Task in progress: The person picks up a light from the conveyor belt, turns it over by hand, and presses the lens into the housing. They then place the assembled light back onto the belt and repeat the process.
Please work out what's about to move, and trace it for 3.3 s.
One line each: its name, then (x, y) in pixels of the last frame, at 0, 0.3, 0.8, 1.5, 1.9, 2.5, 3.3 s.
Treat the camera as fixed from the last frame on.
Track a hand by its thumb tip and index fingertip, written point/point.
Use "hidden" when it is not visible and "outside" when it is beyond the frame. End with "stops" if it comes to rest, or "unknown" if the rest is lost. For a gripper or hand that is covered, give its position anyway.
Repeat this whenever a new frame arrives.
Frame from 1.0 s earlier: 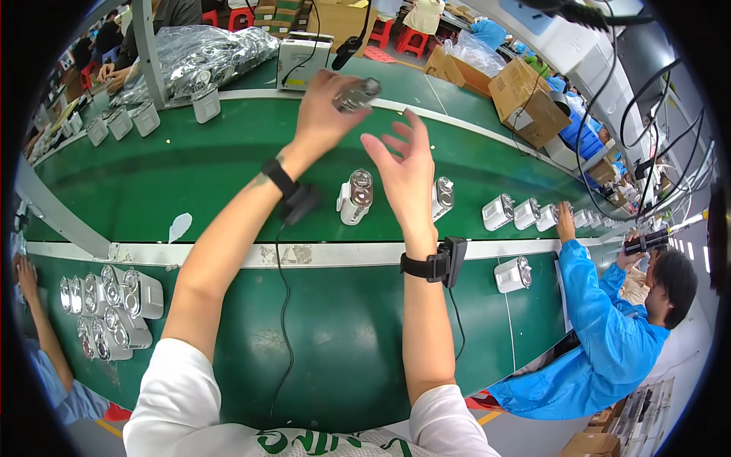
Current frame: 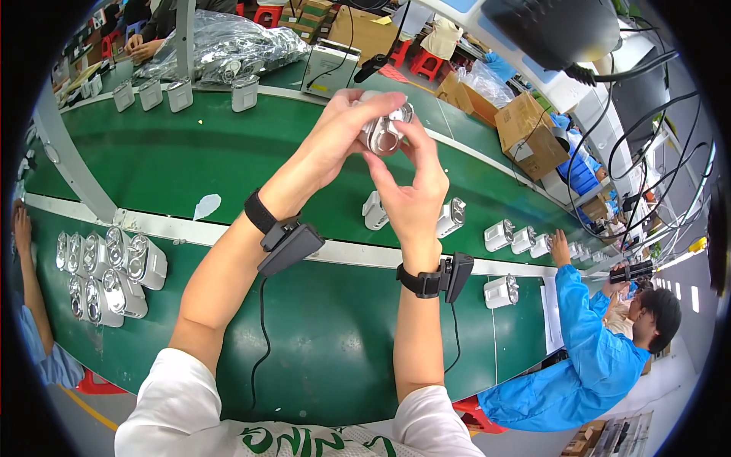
white light with chrome lens: (384, 123) (374, 97) (397, 110) (397, 110) (402, 107) (412, 135) (407, 143)
left hand: (397, 95)/(398, 103) (411, 117)/(379, 74) (407, 141)/(406, 56) (413, 138)/(403, 55) (411, 133)/(403, 51) (400, 98)/(425, 92) (379, 99)/(436, 96)
right hand: (369, 156)/(403, 118) (391, 144)/(429, 105) (408, 149)/(427, 105) (407, 151)/(429, 107) (403, 155)/(433, 104) (372, 169)/(438, 92) (365, 182)/(416, 99)

